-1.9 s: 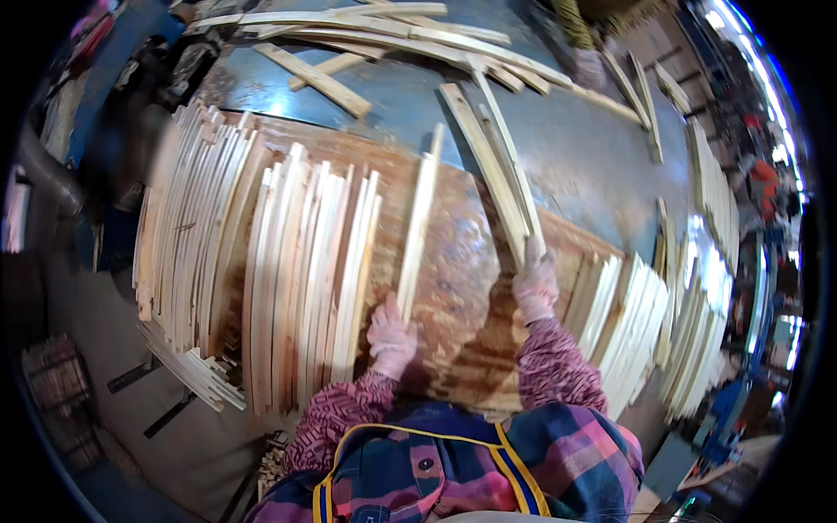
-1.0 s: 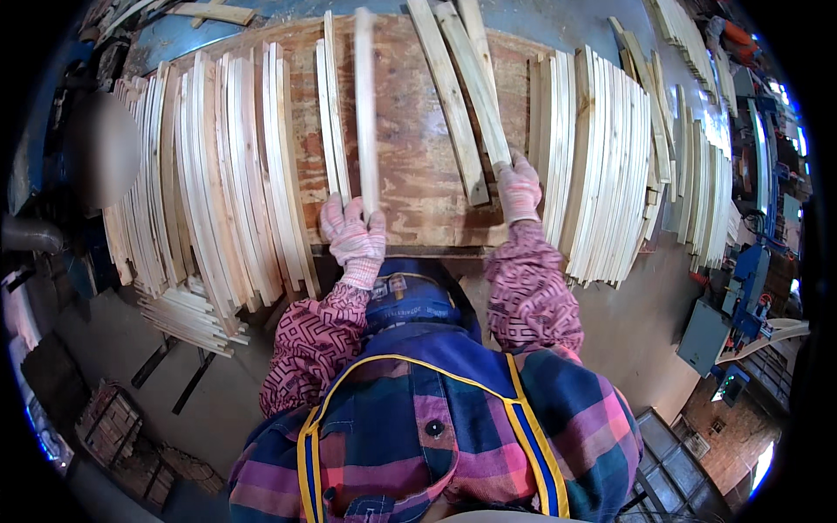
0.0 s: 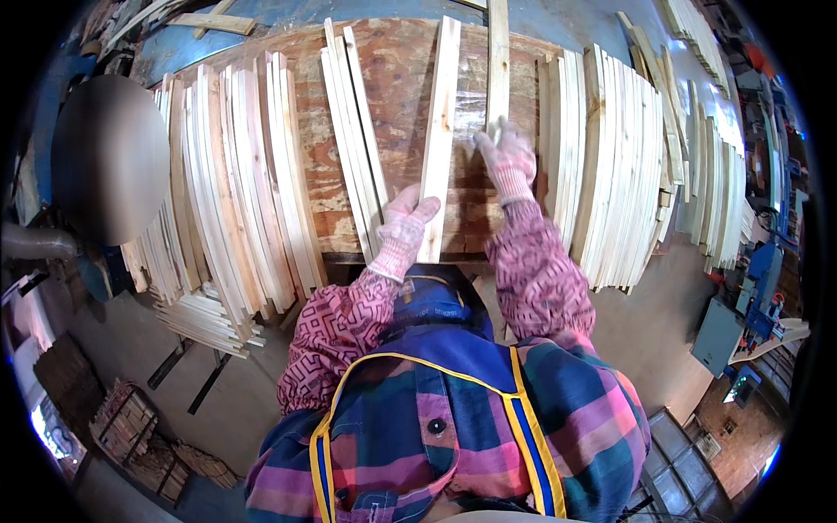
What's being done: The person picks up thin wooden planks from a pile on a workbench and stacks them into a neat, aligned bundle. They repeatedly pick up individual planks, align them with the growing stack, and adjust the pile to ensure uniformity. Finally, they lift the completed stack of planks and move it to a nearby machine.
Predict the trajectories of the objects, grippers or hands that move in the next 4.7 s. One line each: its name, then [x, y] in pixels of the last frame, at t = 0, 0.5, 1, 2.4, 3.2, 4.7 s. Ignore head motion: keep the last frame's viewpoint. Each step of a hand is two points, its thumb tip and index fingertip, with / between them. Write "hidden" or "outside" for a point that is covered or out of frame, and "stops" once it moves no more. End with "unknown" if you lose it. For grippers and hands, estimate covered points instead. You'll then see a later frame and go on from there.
knotty wooden plank: [439, 135] [350, 137] [357, 117] [378, 181] [352, 147] [203, 299]
pale wooden plank: [498, 65] [455, 128] [372, 120] [430, 169] [390, 154] hidden
bundle of thin planks: hidden hidden [360, 125] [359, 160] stops
left hand: [438, 201]/[431, 188] [375, 191]/[336, 171] [403, 160]/[346, 135] [395, 229]/[396, 191] [377, 233]/[379, 195] [236, 306]/[229, 314]
right hand: [473, 141]/[504, 122] [454, 219]/[455, 200] [413, 190]/[412, 187] [473, 159]/[427, 177] [407, 164]/[406, 161] [322, 203]/[326, 185]

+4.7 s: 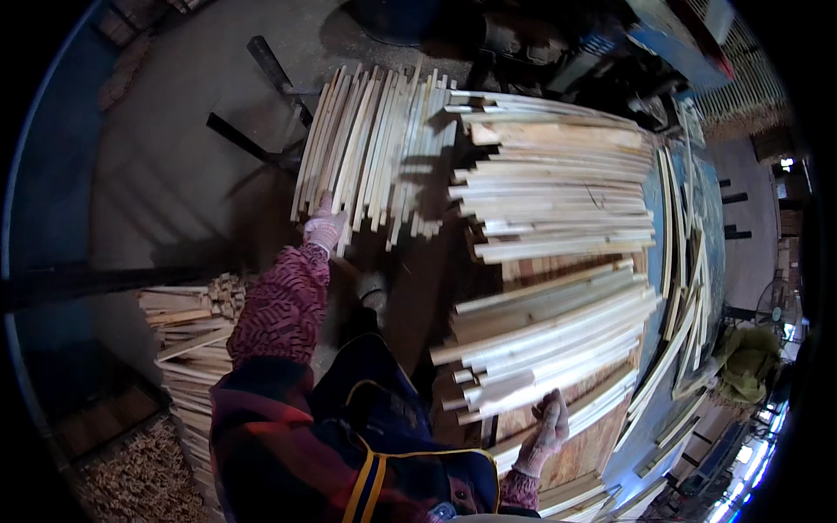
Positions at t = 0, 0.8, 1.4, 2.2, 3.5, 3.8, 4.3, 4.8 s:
bundle of thin planks: [575, 412] [575, 412] [550, 386] [585, 403] [593, 445] hidden hidden hidden
flat wooden plank: hidden hidden hidden hidden [648, 331] [619, 330] [593, 344] [564, 341]
pale wooden plank: hidden hidden hidden hidden [678, 359] [678, 359] [672, 346] [612, 385]
long pale plank: hidden hidden hidden hidden [649, 383] [649, 383] [631, 387] [584, 416]
left hand: [345, 213]/[325, 194] [318, 184]/[302, 170] [379, 381]/[378, 373] [490, 400]/[496, 379] [598, 368]/[584, 358] [590, 370]/[589, 356] [565, 366]/[560, 371] [502, 388]/[512, 350]
right hand: [558, 404]/[558, 391] [543, 435]/[543, 436] [523, 402]/[528, 399] [540, 399]/[558, 402] [613, 373]/[619, 365] [626, 363]/[640, 363] [626, 361]/[629, 361] [548, 400]/[570, 404]

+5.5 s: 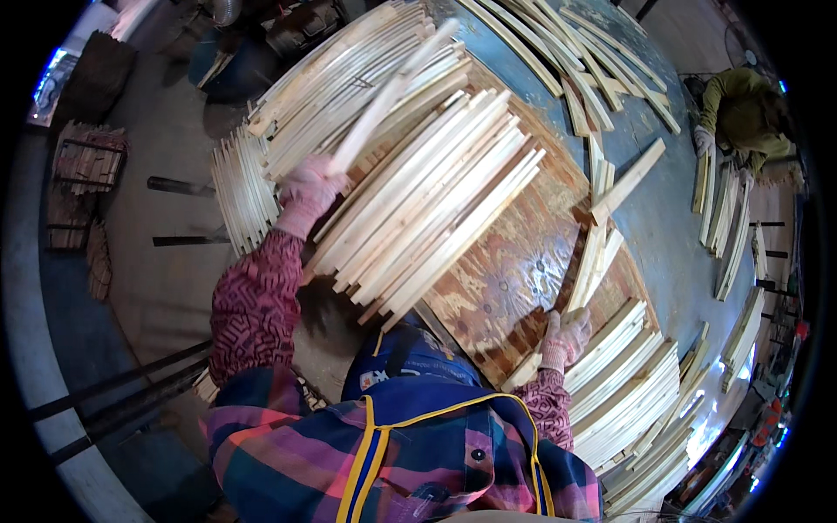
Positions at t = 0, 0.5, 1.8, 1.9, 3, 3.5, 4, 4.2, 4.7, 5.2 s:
flat wooden plank: [390, 98] [315, 68] hidden hidden hidden hidden hidden hidden hidden hidden
pale wooden plank: [590, 255] [595, 247] [471, 166] [457, 164] [443, 181] [443, 181] [443, 181] [443, 181] [443, 181] hidden
thin wooden plank: hidden hidden [598, 222] [598, 223] [512, 241] [522, 239] stops
pale wooden plank: hidden hidden [580, 228] [580, 228] [590, 225] [533, 259] [528, 246] stops
long pale plank: [588, 288] [588, 288] [588, 288] [588, 288] [588, 288] [575, 301] [553, 265] [522, 219] [472, 214] hidden
flat wooden plank: hidden hidden hidden hidden hidden hidden hidden hidden [565, 90] [597, 209]
left hand: [343, 182]/[333, 167] [284, 106]/[277, 92] [420, 240]/[421, 201] [400, 236]/[398, 195] [466, 310]/[465, 280] [482, 310]/[487, 284] [516, 324]/[521, 277] [473, 288]/[483, 251] [417, 267]/[420, 245] [419, 256]/[424, 232]
right hand: [554, 318]/[591, 310] [571, 323]/[600, 318] [560, 313]/[594, 299] [558, 319]/[592, 304] [578, 276]/[567, 277] [542, 332]/[564, 330] [532, 298]/[542, 279] [555, 260]/[563, 246] [561, 121]/[573, 108] [590, 297]/[609, 272]

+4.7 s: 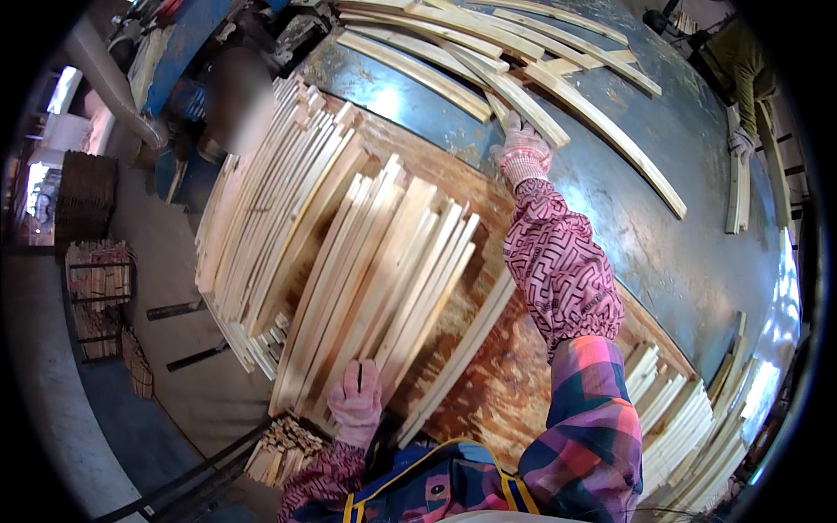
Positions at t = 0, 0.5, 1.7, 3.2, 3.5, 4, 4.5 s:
flat wooden plank: [497, 105] [577, 248] [499, 298] [232, 297] [221, 322] hidden hidden
pale wooden plank: [510, 94] [510, 94] [529, 134] hidden hidden hidden hidden
small bundle of planks: hidden hidden hidden [527, 355] [500, 344] [475, 384] [582, 409]
left hand: [373, 382]/[368, 363] [369, 374]/[364, 352] [441, 392]/[434, 367] [249, 314]/[248, 312] [229, 338]/[215, 330] [439, 467]/[442, 424] [455, 464]/[471, 432]
right hand: [504, 149]/[516, 122] [583, 360]/[605, 322] [593, 213]/[605, 207] [534, 411]/[564, 406] [445, 374]/[492, 372] [470, 414]/[459, 406] [544, 445]/[577, 431]

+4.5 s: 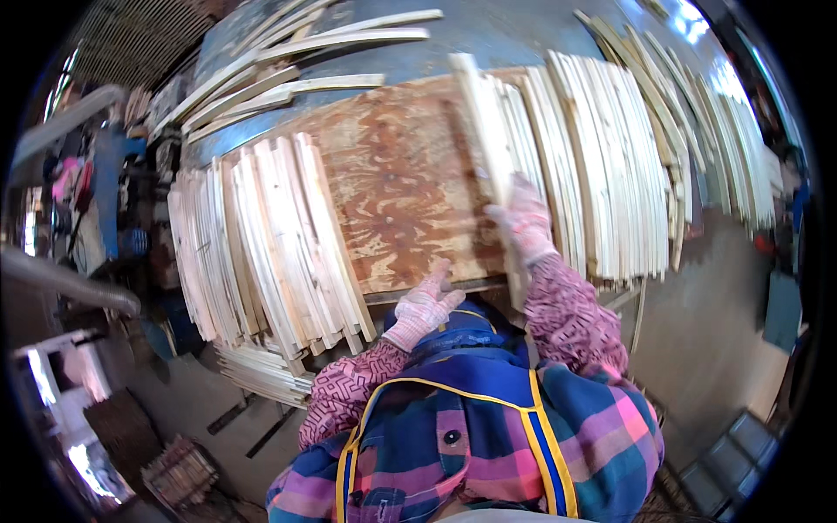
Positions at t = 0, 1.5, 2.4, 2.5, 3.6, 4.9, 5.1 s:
small bundle of planks: [494, 163] [491, 143] hidden hidden hidden hidden hidden
pinkish wooden plank: hidden [340, 143] [268, 236] [268, 231] hidden hidden hidden
thin wooden plank: hidden [381, 126] [325, 218] [323, 215] hidden hidden hidden
pair of pale planks: hidden [240, 119] [240, 119] [240, 119] [243, 131] [345, 153] [351, 155]
left hand: [457, 298]/[442, 263] [395, 182]/[402, 184] [304, 282]/[265, 263] [304, 281]/[264, 266] [314, 278]/[274, 278] [384, 217]/[357, 208] [388, 225]/[357, 216]
right hand: [494, 209]/[510, 178] [418, 166]/[411, 143] [330, 277]/[353, 251] [327, 269]/[351, 254] [281, 118]/[282, 105] [393, 153]/[395, 155] [360, 99]/[362, 83]

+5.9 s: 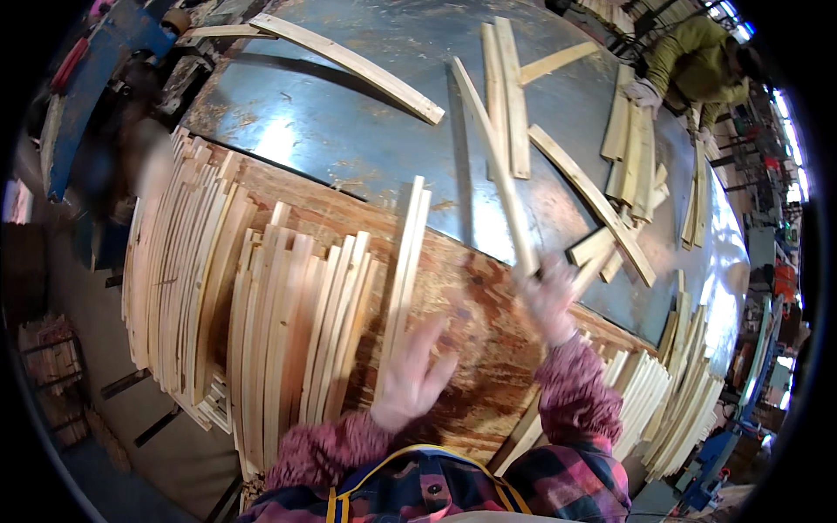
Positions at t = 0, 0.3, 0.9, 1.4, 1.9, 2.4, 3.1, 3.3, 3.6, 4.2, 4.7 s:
pinkish wooden plank: [496, 163] [465, 235] [453, 259] [451, 352] [355, 316] [340, 317] hidden hidden hidden hidden hidden
pair of flat planks: [505, 98] [505, 98] [574, 208] [508, 361] [452, 372] [403, 334] stops
pale wooden plank: [351, 63] [351, 63] [351, 63] [351, 63] [351, 63] [498, 145] [424, 45] [458, 115] [507, 291] [427, 313] [419, 284]
pale wooden plank: hidden hidden hidden hidden hidden [373, 66] [378, 62] [452, 133] [499, 279] [497, 372] [494, 367]
left hand: [453, 358]/[426, 313] [472, 287]/[476, 279] [451, 353]/[454, 328] [451, 420]/[441, 384] [347, 424]/[334, 399] [333, 415]/[318, 391] [333, 428]/[319, 409] [333, 420]/[321, 398] [363, 423]/[360, 400] [424, 397]/[406, 374] [416, 391]/[389, 350]
right hand: [508, 268]/[526, 251] [517, 189]/[537, 172] [566, 263]/[525, 244] [468, 408]/[473, 390] [416, 449]/[448, 415] [522, 242]/[550, 220] [454, 97]/[461, 73] [469, 170]/[465, 161] [530, 327]/[490, 333] [495, 386]/[479, 385] [497, 387]/[490, 382]

